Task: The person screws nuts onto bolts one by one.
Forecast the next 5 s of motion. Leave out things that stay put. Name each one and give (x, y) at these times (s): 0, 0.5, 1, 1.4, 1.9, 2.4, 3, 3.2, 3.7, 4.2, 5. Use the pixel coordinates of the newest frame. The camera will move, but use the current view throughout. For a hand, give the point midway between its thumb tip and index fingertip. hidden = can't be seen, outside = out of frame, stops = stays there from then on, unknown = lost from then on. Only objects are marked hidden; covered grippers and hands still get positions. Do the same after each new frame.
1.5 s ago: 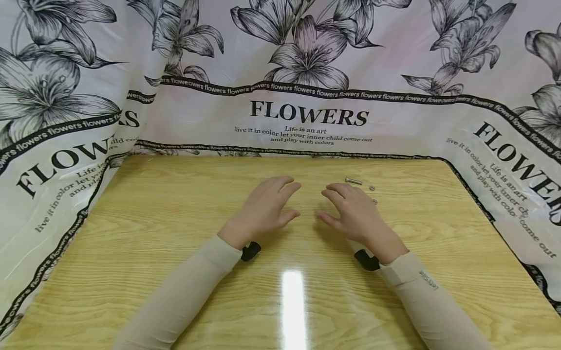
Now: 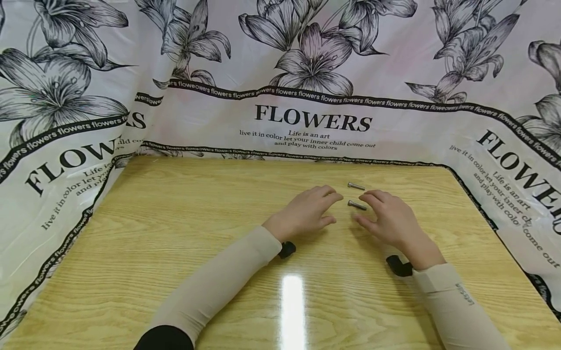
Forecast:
left hand: (342, 207) (348, 205) (351, 202) (352, 201) (357, 200) (357, 202) (357, 205) (356, 206) (356, 207) (354, 205) (352, 205)
right hand: (361, 207) (369, 207) (375, 207) (378, 206) (378, 204) (378, 205) (377, 207) (378, 207) (379, 209) (381, 208) (378, 205)

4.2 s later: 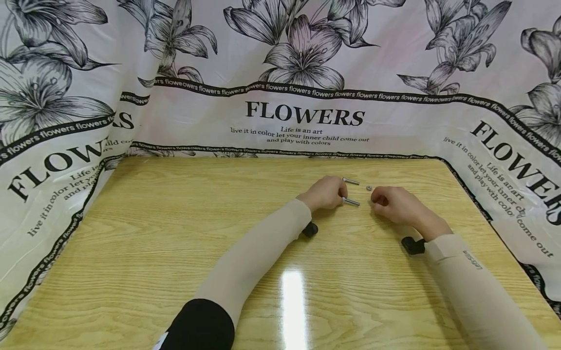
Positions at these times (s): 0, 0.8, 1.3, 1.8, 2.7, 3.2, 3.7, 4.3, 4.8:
silver metal bolt: (350, 201) (347, 202) (338, 201) (332, 203) (311, 201) (299, 195) (293, 194) stops
small silver hex nut: hidden hidden hidden (353, 200) (335, 200) (323, 198) (314, 196) (306, 192) (301, 193)
left hand: (348, 201) (345, 201) (336, 201) (331, 202) (310, 200) (298, 195) (293, 194) (291, 191) (288, 191)
right hand: (376, 203) (372, 200) (366, 199) (356, 200) (338, 200) (328, 198) (319, 197) (310, 194) (306, 194)

